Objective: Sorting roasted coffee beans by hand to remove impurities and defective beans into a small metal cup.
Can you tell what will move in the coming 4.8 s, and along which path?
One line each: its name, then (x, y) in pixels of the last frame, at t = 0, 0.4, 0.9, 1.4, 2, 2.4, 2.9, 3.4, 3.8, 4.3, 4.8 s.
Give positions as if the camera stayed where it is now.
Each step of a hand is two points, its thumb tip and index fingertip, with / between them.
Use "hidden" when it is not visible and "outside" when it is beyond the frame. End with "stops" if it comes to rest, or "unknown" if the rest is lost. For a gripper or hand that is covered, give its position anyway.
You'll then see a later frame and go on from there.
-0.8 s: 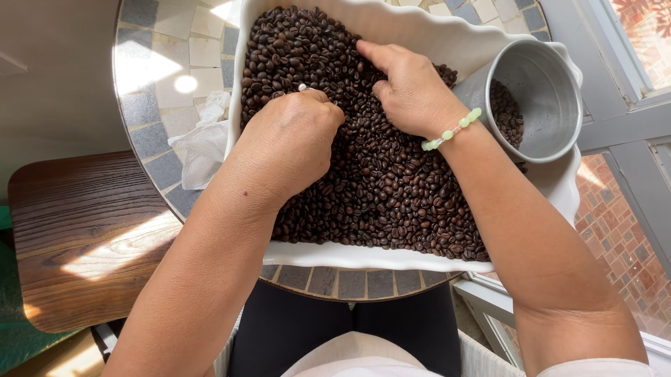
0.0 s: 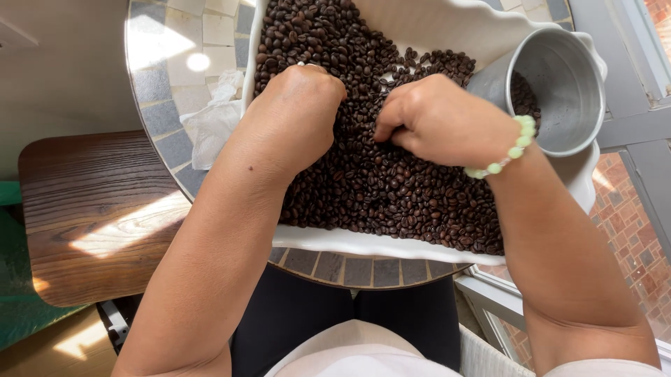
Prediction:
left hand: (309, 114)/(327, 115) (308, 111)/(330, 110) (313, 106)/(352, 78) (315, 104)/(355, 86) (317, 110)/(340, 104) (315, 109)/(331, 105) (310, 118)/(329, 114) (307, 115)/(337, 104) (307, 112)/(335, 108) (317, 120)/(349, 114) (316, 111)/(333, 117)
right hand: (399, 135)/(378, 138) (387, 117)/(369, 108) (382, 148)/(354, 140) (382, 115)/(369, 111) (380, 99)/(363, 95) (377, 98)/(361, 92) (370, 126)/(362, 115) (411, 126)/(389, 126) (378, 106)/(362, 100) (388, 92)/(375, 91) (347, 195)/(335, 173)

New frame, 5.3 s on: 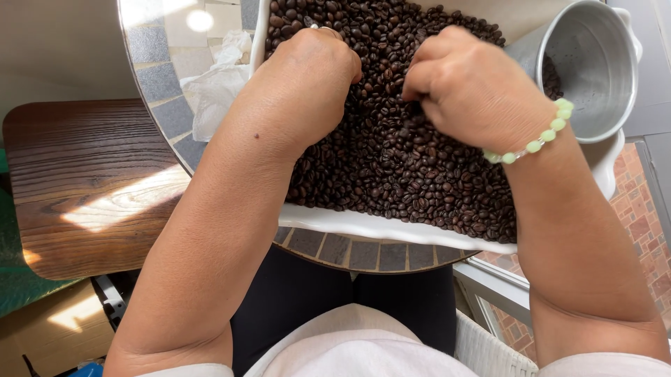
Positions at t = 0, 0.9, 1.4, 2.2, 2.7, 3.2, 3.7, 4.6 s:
pile of roasted coffee beans: (382, 123) (376, 133) (372, 134) (362, 139) (386, 124) stops
right hand: (427, 97)/(410, 97) (378, 132)/(370, 131) (373, 125)/(358, 118) (369, 97)/(373, 102) (420, 72)/(409, 74) (401, 62)/(396, 61) (388, 65)/(390, 63) (489, 29)/(472, 37)

